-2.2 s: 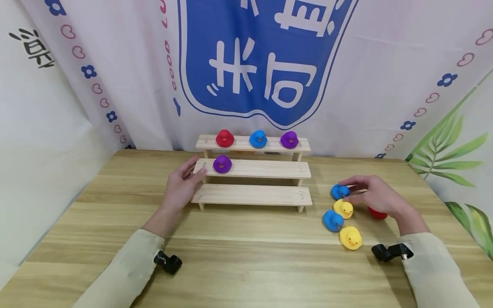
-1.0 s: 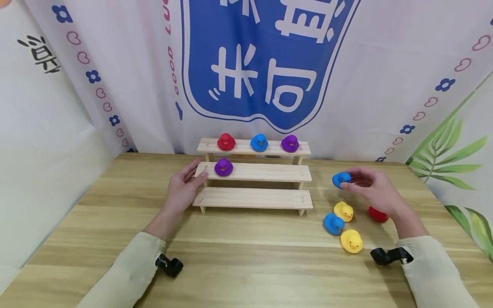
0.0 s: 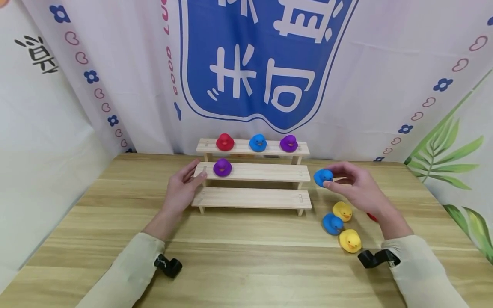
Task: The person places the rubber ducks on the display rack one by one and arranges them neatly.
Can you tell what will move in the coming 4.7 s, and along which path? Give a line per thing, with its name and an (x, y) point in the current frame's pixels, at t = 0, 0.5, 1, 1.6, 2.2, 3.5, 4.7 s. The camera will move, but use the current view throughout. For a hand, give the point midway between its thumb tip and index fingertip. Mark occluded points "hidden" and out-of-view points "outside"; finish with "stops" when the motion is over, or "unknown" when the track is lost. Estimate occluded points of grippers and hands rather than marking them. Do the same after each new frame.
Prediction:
blue rubber duck: (323, 177) (311, 173) (294, 170) (279, 168) (269, 167) (257, 168) (256, 168)
right hand: (316, 176) (306, 172) (288, 169) (272, 167) (262, 165) (248, 167) (258, 165)

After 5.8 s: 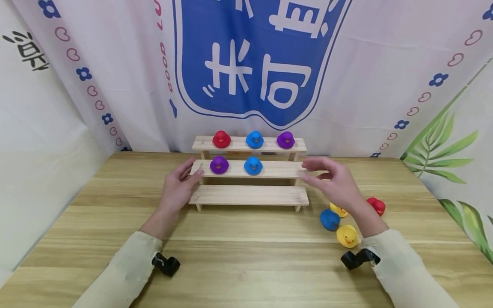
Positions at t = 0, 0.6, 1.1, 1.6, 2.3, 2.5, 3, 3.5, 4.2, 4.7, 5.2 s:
yellow rubber duck: (338, 210) (338, 210) (338, 210) (338, 210) (338, 210) (338, 210) (338, 210) (338, 207) (336, 193) (333, 187) (328, 181)
right hand: (295, 168) (314, 178) (324, 182) (331, 183) (332, 196) (332, 199) (332, 204) (331, 207) (329, 193) (325, 187) (320, 179)

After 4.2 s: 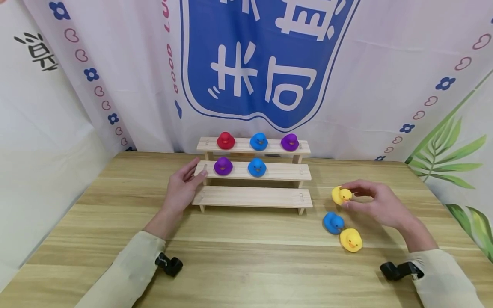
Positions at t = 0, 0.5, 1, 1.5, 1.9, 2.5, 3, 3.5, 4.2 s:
yellow rubber duck: (341, 196) (337, 190) (333, 184) (320, 171) (309, 166) (297, 168) (292, 169) stops
right hand: (333, 195) (329, 189) (324, 181) (312, 169) (301, 164) (289, 165) (284, 167) stops

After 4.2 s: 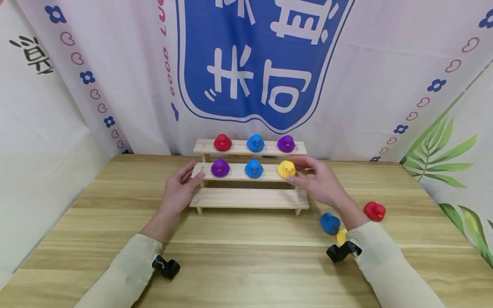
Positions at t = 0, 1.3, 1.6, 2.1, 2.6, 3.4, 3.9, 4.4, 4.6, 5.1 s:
blue rubber duck: (330, 223) (330, 223) (330, 223) (330, 223) (329, 223) (326, 219) (323, 221) (325, 212) (323, 206) (311, 198)
right hand: (281, 168) (318, 191) (323, 200) (325, 216) (325, 220) (320, 219) (319, 221) (318, 212) (315, 205) (302, 197)

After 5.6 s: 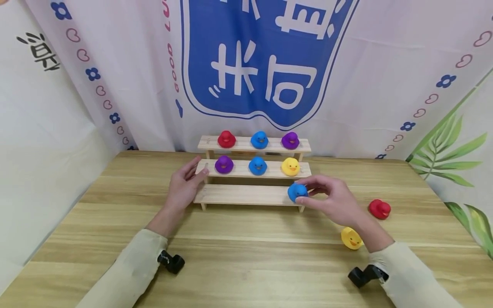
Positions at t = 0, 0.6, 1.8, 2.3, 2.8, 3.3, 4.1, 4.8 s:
blue rubber duck: (297, 192) (275, 192) (242, 191) (229, 191) (223, 192) stops
right hand: (289, 191) (267, 191) (234, 190) (220, 189) (215, 190) (213, 191) (233, 190) (270, 196)

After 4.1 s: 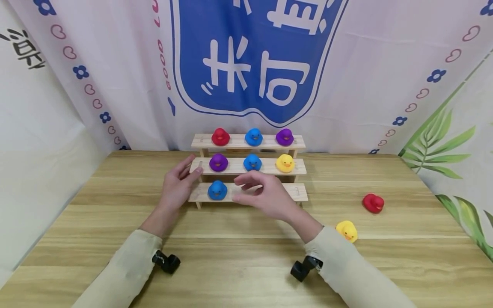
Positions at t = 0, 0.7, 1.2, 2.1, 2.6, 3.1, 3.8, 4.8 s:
yellow rubber duck: (347, 231) (347, 231) (347, 231) (347, 231) (346, 232) (345, 231) (338, 223) (309, 204)
right hand: (228, 189) (265, 193) (296, 192) (332, 219) (335, 230) (335, 231) (329, 223) (301, 202)

